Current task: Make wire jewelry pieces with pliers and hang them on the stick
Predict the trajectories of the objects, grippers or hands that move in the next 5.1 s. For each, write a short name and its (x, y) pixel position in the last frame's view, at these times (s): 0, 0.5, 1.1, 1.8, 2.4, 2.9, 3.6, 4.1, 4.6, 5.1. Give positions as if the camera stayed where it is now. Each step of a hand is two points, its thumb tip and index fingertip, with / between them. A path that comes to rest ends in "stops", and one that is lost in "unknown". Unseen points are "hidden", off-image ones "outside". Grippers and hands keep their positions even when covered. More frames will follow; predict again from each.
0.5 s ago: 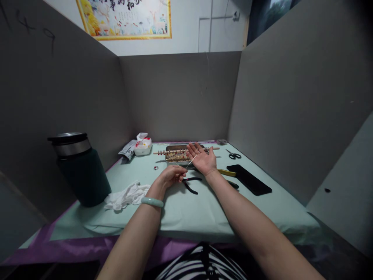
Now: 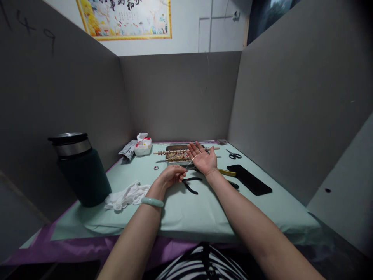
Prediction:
thin silver wire piece: (191, 163) (190, 162) (190, 163) (180, 166) (184, 169) (186, 169) (185, 163) (183, 160) stops
left hand: (187, 171)/(186, 172) (187, 171)/(186, 171) (188, 171)/(186, 171) (188, 171)/(186, 171) (188, 171)/(187, 171) (189, 171)/(189, 171) (187, 166)/(187, 166) (183, 163)/(183, 162) (182, 162)/(183, 164) (183, 162)/(185, 165)
right hand: (213, 146)/(198, 142) (213, 145)/(197, 142) (213, 145)/(197, 142) (213, 144)/(196, 141) (214, 142)/(197, 140) (214, 142)/(196, 139) (205, 143)/(193, 143) (183, 157)/(184, 158) (183, 156)/(186, 161) (182, 158)/(182, 161)

